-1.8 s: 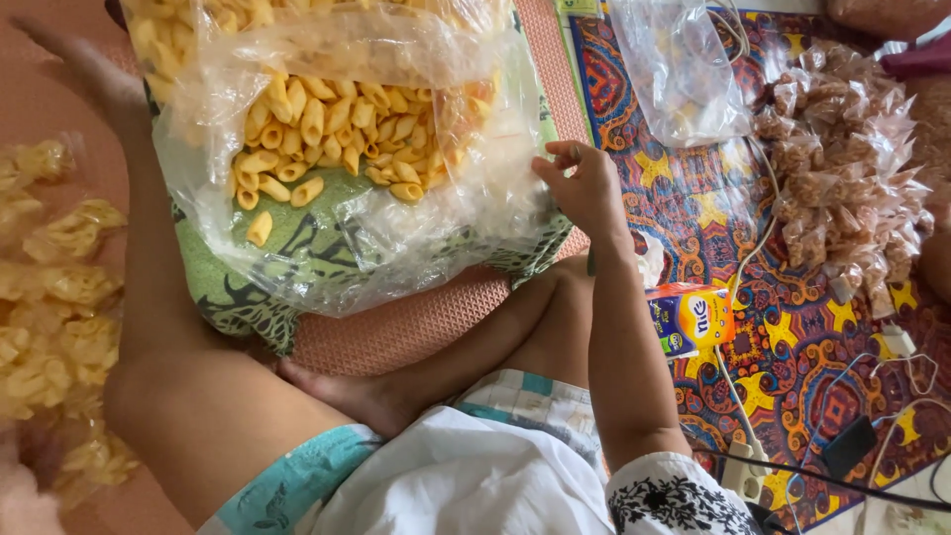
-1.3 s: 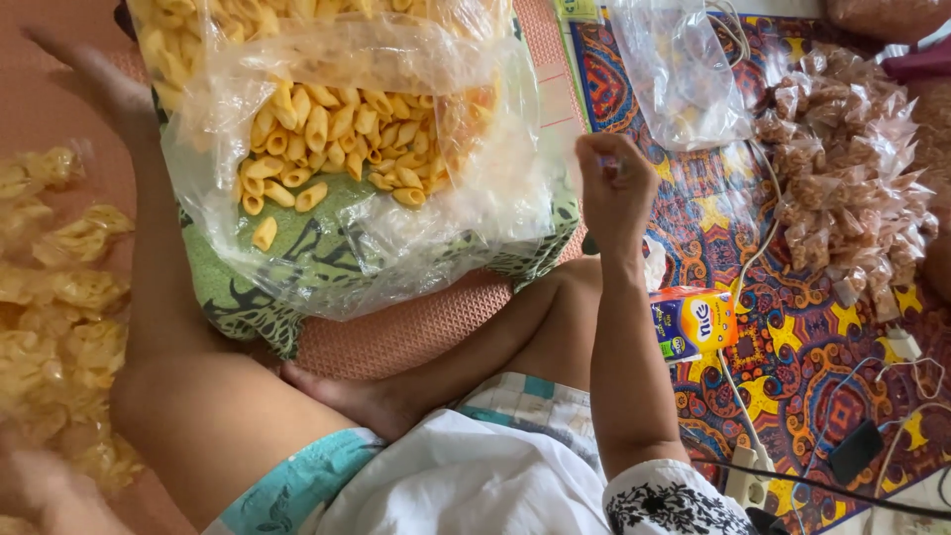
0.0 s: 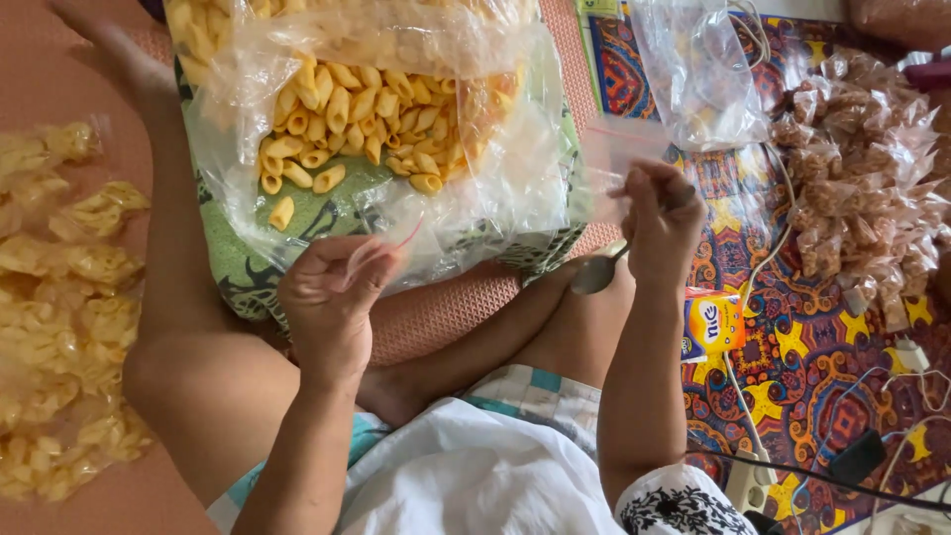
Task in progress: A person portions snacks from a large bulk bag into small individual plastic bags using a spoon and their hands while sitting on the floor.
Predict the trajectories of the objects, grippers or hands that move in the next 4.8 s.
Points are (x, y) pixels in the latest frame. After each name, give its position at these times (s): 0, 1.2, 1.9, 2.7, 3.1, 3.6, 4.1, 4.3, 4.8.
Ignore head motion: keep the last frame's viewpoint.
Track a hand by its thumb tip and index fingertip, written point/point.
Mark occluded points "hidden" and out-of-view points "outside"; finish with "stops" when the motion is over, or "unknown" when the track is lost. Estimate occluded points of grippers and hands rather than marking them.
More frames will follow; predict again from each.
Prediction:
metal spoon: (621, 251) hidden (410, 189) (508, 182) (421, 203) (444, 191) (380, 216) (397, 207) (479, 170)
small clear zip bag: (380, 259) (384, 330) (331, 325) (361, 225) (361, 206) (265, 273) (256, 282) (280, 271) (353, 189)
small clear zip bag: (621, 158) (495, 178) hidden hidden hidden hidden hidden hidden hidden
left hand: (396, 262)/(374, 247) (428, 346)/(412, 291) (386, 334)/(350, 278) (399, 233)/(367, 182) (402, 215)/(373, 159) (313, 256)/(253, 215) (309, 267)/(240, 228) (332, 262)/(270, 219) (390, 193)/(349, 136)
right hand: (629, 177)/(621, 172) (422, 335)/(407, 332) (470, 154)/(441, 191) (649, 141)/(584, 186) (434, 207)/(443, 224) (504, 164)/(478, 201) (428, 180)/(403, 219) (477, 169)/(447, 208) (591, 121)/(541, 175)

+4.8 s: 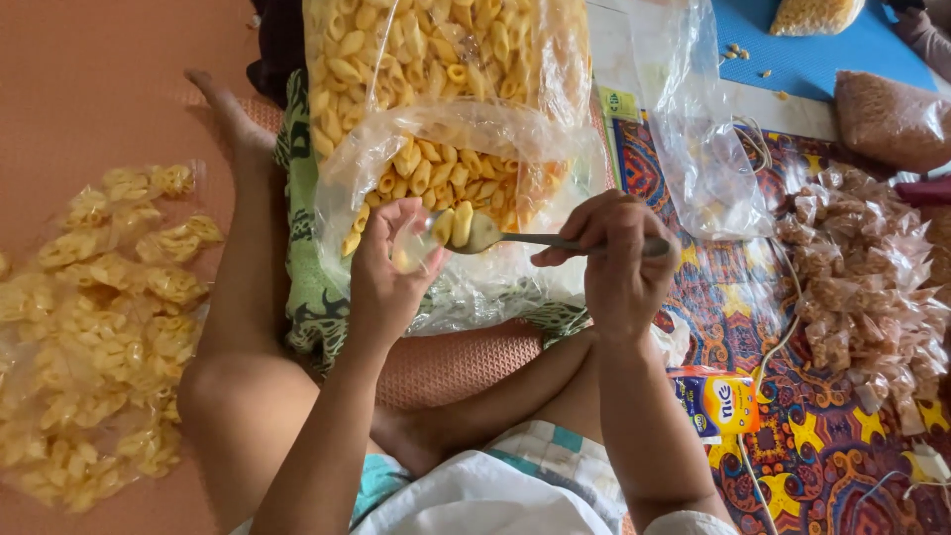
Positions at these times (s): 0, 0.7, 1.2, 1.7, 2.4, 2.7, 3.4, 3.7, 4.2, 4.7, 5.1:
metal spoon: (538, 239) (486, 282) (442, 269) (431, 247) (408, 262) (473, 248) (507, 262) (432, 246) (391, 302) (468, 263) (528, 260)
small clear zip bag: (413, 247) (397, 280) (382, 347) (373, 339) (373, 345) (377, 307) (414, 277) (353, 316) (326, 324) (361, 298) (406, 248)
left hand: (446, 252)/(417, 203) (432, 281)/(409, 239) (423, 355)/(397, 310) (419, 347)/(386, 298) (423, 355)/(390, 304) (421, 314)/(390, 265) (449, 286)/(424, 238) (398, 313)/(364, 271) (377, 321)/(332, 279) (404, 297)/(365, 255) (438, 254)/(416, 202)
right hand: (637, 209)/(588, 247) (538, 320)/(516, 311) (468, 256)/(460, 270) (477, 238)/(456, 249) (438, 246)/(422, 257) (532, 231)/(507, 244) (511, 299)/(502, 281) (443, 284)/(437, 278) (408, 306)/(397, 311) (520, 272)/(494, 284) (577, 263)/(553, 274)

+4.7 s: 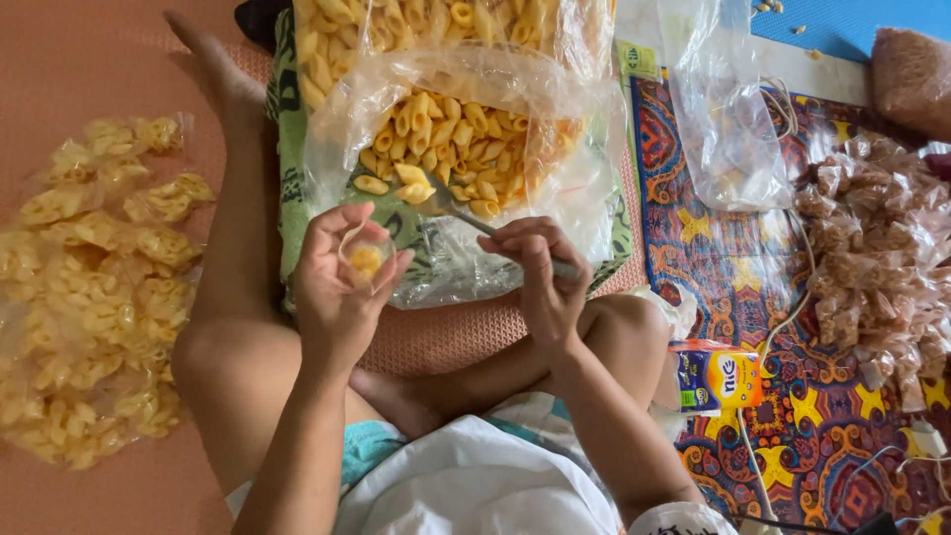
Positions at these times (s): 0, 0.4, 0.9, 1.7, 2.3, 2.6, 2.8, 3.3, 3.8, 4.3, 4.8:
metal spoon: (480, 224) (547, 222) (498, 223) (526, 222) (546, 221) (498, 210) (533, 193) (536, 221) (514, 220) (542, 193) (531, 221)
small clear zip bag: (366, 257) (414, 206) (422, 201) (369, 207) (423, 206) (427, 200) (426, 190) (368, 201) (364, 214) (407, 198) (369, 189)
left hand: (411, 258)/(371, 211) (448, 213)/(426, 156) (453, 203)/(433, 157) (409, 231)/(393, 169) (456, 221)/(437, 158) (469, 217)/(449, 156) (467, 216)/(448, 159) (409, 206)/(398, 153) (412, 209)/(386, 153) (452, 217)/(434, 160) (424, 197)/(402, 142)
right hand: (536, 235)/(507, 248) (602, 226)/(573, 238) (512, 273)/(503, 262) (585, 221)/(556, 230) (620, 217)/(590, 223) (511, 232)/(503, 219) (553, 242)/(549, 217) (597, 203)/(578, 207) (569, 216)/(546, 221) (623, 202)/(595, 202) (568, 217)/(563, 208)

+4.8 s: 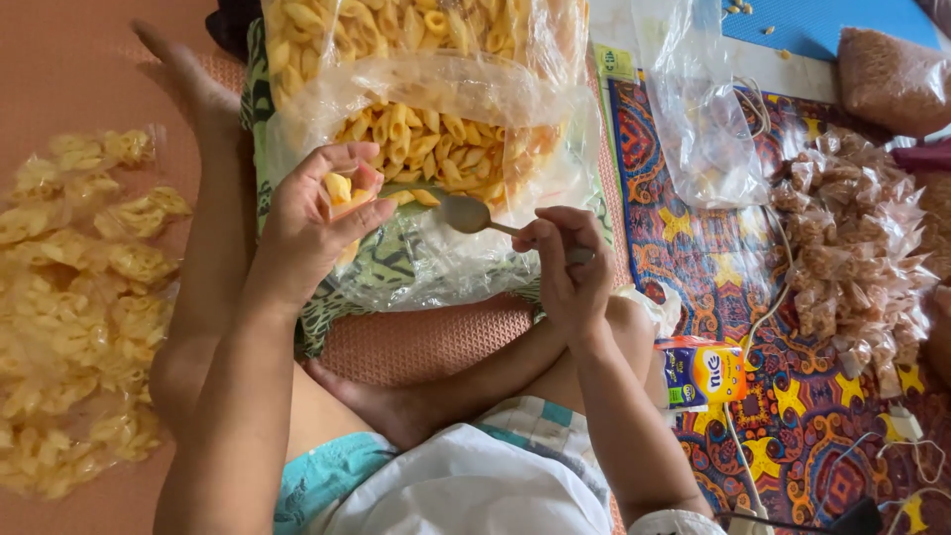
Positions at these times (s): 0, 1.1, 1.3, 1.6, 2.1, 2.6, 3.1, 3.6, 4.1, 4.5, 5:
metal spoon: (508, 230) (528, 175) (521, 196) (527, 207) (504, 211) (464, 226) (402, 218) (511, 198) (505, 215) (509, 220) (559, 226)
small clear zip bag: (343, 205) (412, 204) (412, 205) (418, 217) (394, 226) (299, 254) (291, 260) (374, 212) (423, 171) (432, 187) (427, 217)
left hand: (399, 211)/(375, 157) (451, 224)/(440, 182) (452, 224)/(445, 170) (456, 231)/(455, 175) (436, 231)/(438, 179) (321, 235)/(304, 176) (313, 242)/(292, 187) (424, 216)/(384, 157) (458, 186)/(424, 119) (468, 192)/(437, 132) (464, 225)/(450, 155)
right hand: (544, 224)/(539, 216) (605, 198)/(595, 183) (584, 233)/(584, 196) (592, 236)/(598, 186) (573, 244)/(555, 213) (514, 219)/(497, 211) (435, 208)/(415, 207) (603, 207)/(558, 204) (500, 266)/(504, 240) (533, 272)/(532, 230) (624, 273)/(629, 223)

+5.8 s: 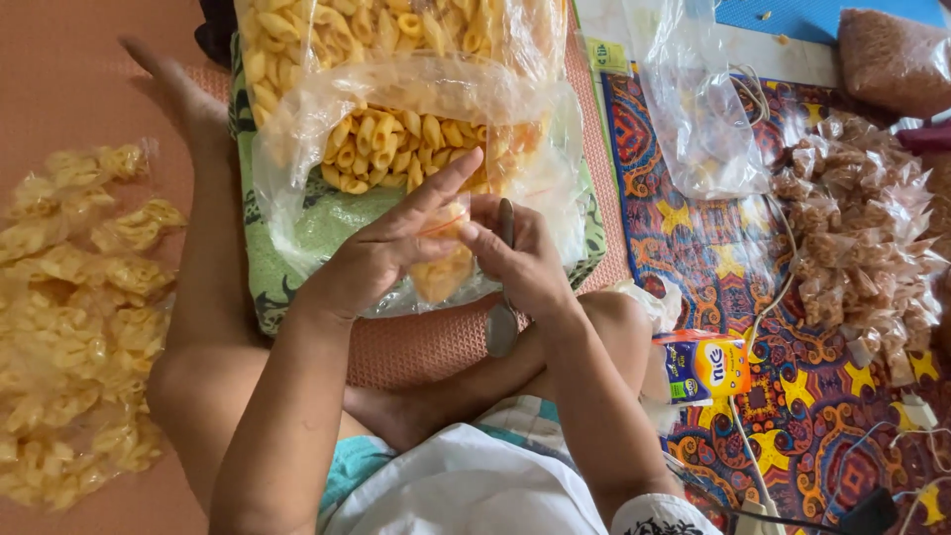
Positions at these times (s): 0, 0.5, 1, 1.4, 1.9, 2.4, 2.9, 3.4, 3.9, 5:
metal spoon: (504, 279) (478, 285) (467, 289) (468, 282) (465, 286) (465, 283) (468, 281) (515, 228) (509, 236) (492, 246)
small clear zip bag: (441, 253) (429, 234) (428, 226) (427, 226) (427, 228) (428, 229) (424, 238) (421, 250) (424, 261) (410, 264)
left hand: (447, 243)/(471, 157) (433, 218)/(423, 201) (440, 216)/(426, 189) (437, 215)/(417, 184) (434, 216)/(414, 187) (431, 216)/(415, 190) (438, 222)/(419, 192) (439, 256)/(418, 200) (443, 277)/(420, 217) (421, 244)/(397, 218)
right hand: (468, 223)/(457, 216) (448, 222)/(449, 210) (452, 223)/(452, 223) (448, 212)/(451, 223) (446, 206)/(448, 222) (461, 194)/(457, 185) (454, 199)/(446, 193) (457, 244)/(450, 208) (466, 272)/(465, 248) (451, 270)/(429, 242)

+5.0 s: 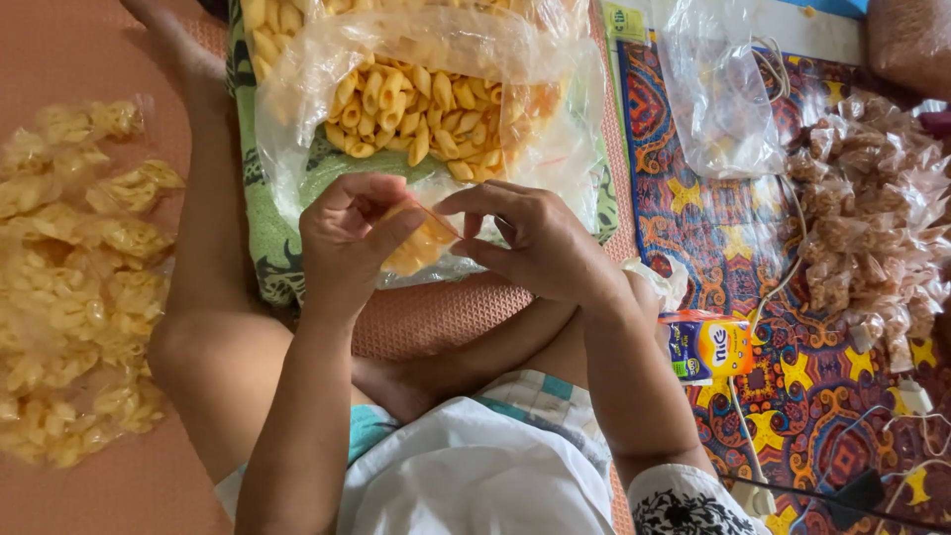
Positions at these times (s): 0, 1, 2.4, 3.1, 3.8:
metal spoon: (505, 223) hidden hidden hidden (617, 213)
small clear zip bag: (418, 239) (420, 253) (441, 236) (454, 276) (327, 258)
left hand: (428, 218)/(403, 190) (423, 228)/(404, 208) (442, 221)/(430, 213) (454, 264)/(436, 263) (266, 284)/(249, 279)
right hand: (460, 248)/(439, 217) (442, 256)/(434, 233) (485, 217)/(486, 209) (487, 261)/(483, 263) (584, 213)/(588, 200)

